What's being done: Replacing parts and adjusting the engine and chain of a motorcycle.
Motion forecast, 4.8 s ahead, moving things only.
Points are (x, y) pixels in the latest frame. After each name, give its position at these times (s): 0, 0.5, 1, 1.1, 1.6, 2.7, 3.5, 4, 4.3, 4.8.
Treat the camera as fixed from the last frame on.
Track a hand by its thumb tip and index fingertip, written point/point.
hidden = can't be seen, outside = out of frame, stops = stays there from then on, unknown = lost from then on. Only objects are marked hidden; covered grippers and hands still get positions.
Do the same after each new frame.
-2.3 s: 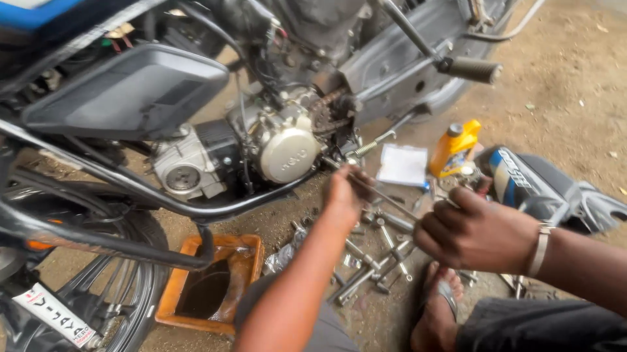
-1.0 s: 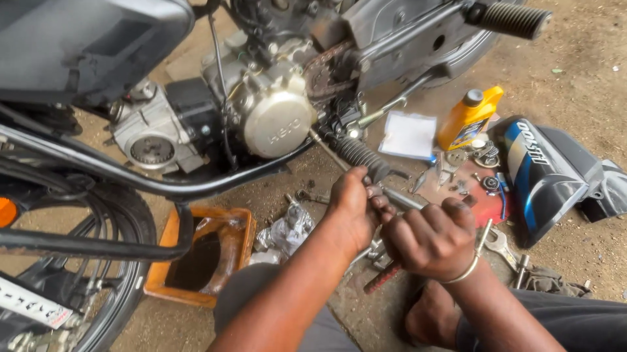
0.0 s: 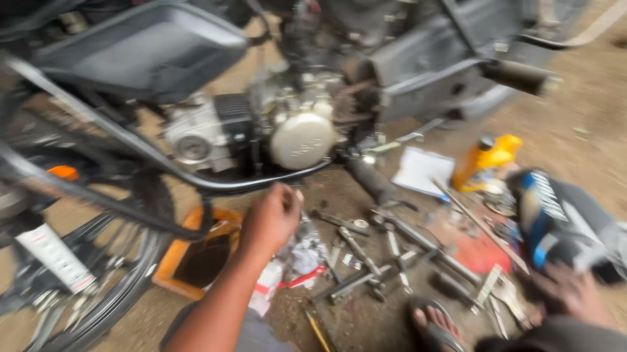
black metal gear shift lever: (407, 266) (407, 266) (407, 266) (407, 266) (407, 266) (407, 266) (407, 266) (407, 266) (388, 246) (367, 207)
left hand: (304, 198)/(294, 201) (244, 157)/(240, 155) (269, 176)/(260, 175) (272, 178)/(261, 174) (259, 174)/(247, 171) (252, 180)/(250, 165) (263, 190)/(240, 184) (267, 304)/(284, 287) (324, 299)/(328, 278) (322, 267)/(323, 257)

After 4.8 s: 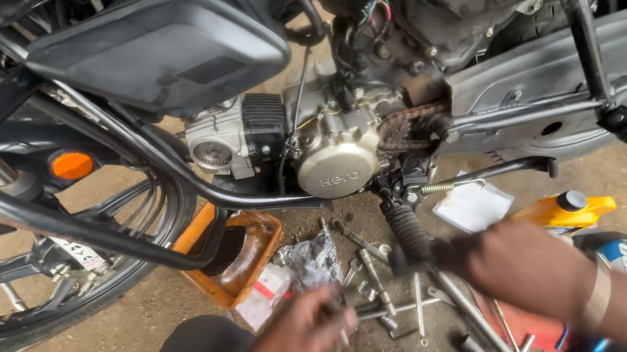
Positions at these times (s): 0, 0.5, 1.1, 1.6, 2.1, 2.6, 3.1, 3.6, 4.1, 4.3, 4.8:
black metal gear shift lever: (416, 262) (378, 201) (374, 194) (374, 197) (380, 194) (378, 200) (380, 186) (377, 190) (375, 189) (376, 192) (377, 195)
left hand: (348, 315)/(350, 300) (326, 228)/(329, 242) (320, 217)/(325, 223) (320, 218)/(325, 219) (322, 218)/(326, 221) (318, 225)/(322, 225) (323, 221)/(326, 228) (318, 218)/(318, 218) stops
right hand: (461, 270)/(441, 256) (397, 209)/(393, 198) (413, 196)/(418, 187) (412, 188)/(421, 182) (407, 193)/(428, 182) (408, 198)/(433, 183) (407, 190)/(430, 174) (403, 193)/(428, 178) (399, 191)/(421, 174) (399, 192)/(414, 174) (398, 194)/(426, 180)

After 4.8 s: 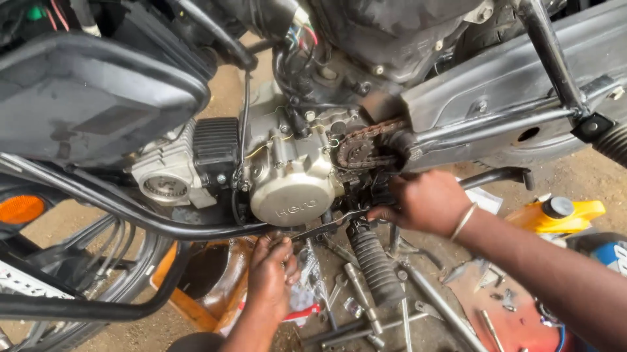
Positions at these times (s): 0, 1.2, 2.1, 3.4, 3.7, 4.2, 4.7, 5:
T-handle socket wrench with red handle: (495, 337) (495, 337) outside (413, 257) (426, 285) (425, 230) (430, 248) (418, 220)
black metal gear shift lever: (347, 216) (326, 188) (338, 217) (339, 208) (341, 212) (341, 209) (341, 205) (339, 203)
left hand: (288, 241)/(284, 238) (269, 231)/(268, 237) (292, 244)/(281, 254) (284, 234)/(282, 235) (285, 236)/(283, 236) (283, 237)/(281, 236) (278, 233)/(285, 249) (273, 235)/(282, 252)
right hand: (370, 215)/(403, 196) outside outside (429, 279)/(439, 267) (420, 288)/(424, 272) (430, 233)/(445, 225) (399, 244)/(422, 239) (419, 222)/(424, 213)

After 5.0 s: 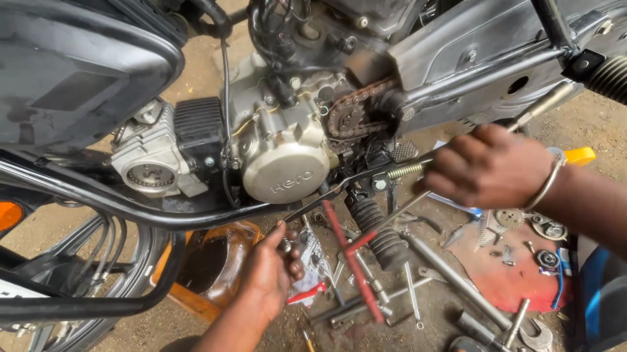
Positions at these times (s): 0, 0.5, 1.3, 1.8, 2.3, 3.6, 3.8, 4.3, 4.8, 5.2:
T-handle socket wrench with red handle: (436, 188) (439, 227) outside outside outside outside outside outside hidden hidden
black metal gear shift lever: (345, 182) (343, 187) (303, 180) (309, 184) (316, 190) (312, 185) (311, 186) (315, 183) (303, 179) (303, 179)
left hand: (280, 224)/(292, 241) (278, 225)/(287, 238) (251, 225)/(260, 229) (220, 230)/(241, 228) (304, 228)/(302, 218) (313, 185)/(321, 176) (311, 187)/(321, 172) (317, 186)/(316, 175) (314, 188)/(311, 174) (310, 180)/(313, 178)
right hand: (435, 190)/(440, 181) (430, 214)/(448, 202) outside (479, 257)/(478, 250) (428, 201)/(420, 185) (308, 178)/(307, 174) (315, 178)/(304, 174) (318, 184)/(314, 176) (312, 318)/(299, 285) outside/(352, 307)

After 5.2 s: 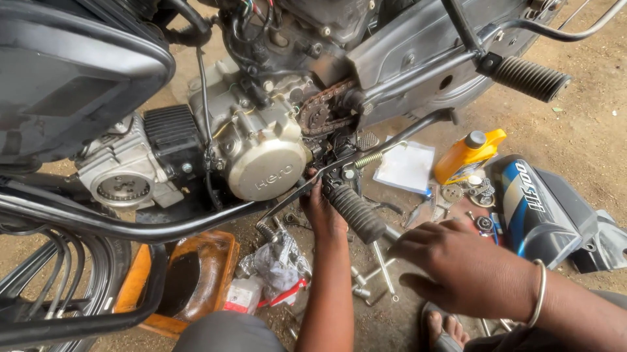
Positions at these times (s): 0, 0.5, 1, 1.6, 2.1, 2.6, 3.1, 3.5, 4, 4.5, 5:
left hand: (315, 174)/(317, 172) (317, 173)/(316, 168) (317, 176)/(310, 165) (315, 174)/(313, 169) (311, 174)/(310, 169) (313, 173)/(312, 170) (313, 174)/(306, 165) (307, 176)/(304, 168) (309, 178)/(301, 170) (307, 179)/(301, 171) (311, 178)/(306, 171)
right hand: (409, 286)/(389, 256) (405, 282)/(380, 255) (404, 278)/(378, 248) (406, 283)/(377, 249) (399, 286)/(373, 249) (402, 283)/(372, 246) (399, 279)/(367, 243) (394, 278)/(365, 243) (389, 279)/(359, 245) (386, 278)/(352, 241) (385, 273)/(355, 238)

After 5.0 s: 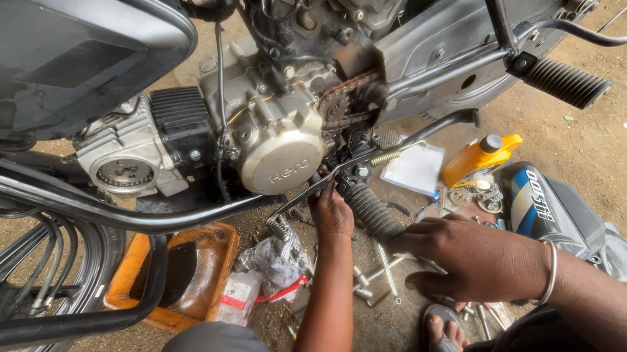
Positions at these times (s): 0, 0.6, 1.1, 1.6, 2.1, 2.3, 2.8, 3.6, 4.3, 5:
right hand: (413, 287)/(381, 244) (408, 285)/(374, 241) (364, 220)/(354, 192) (326, 203)/(325, 162) (332, 198)/(326, 167) (332, 198)/(325, 171) (330, 199)/(322, 171) (334, 189)/(330, 172) (337, 176)/(331, 163) (494, 288)/(497, 280)

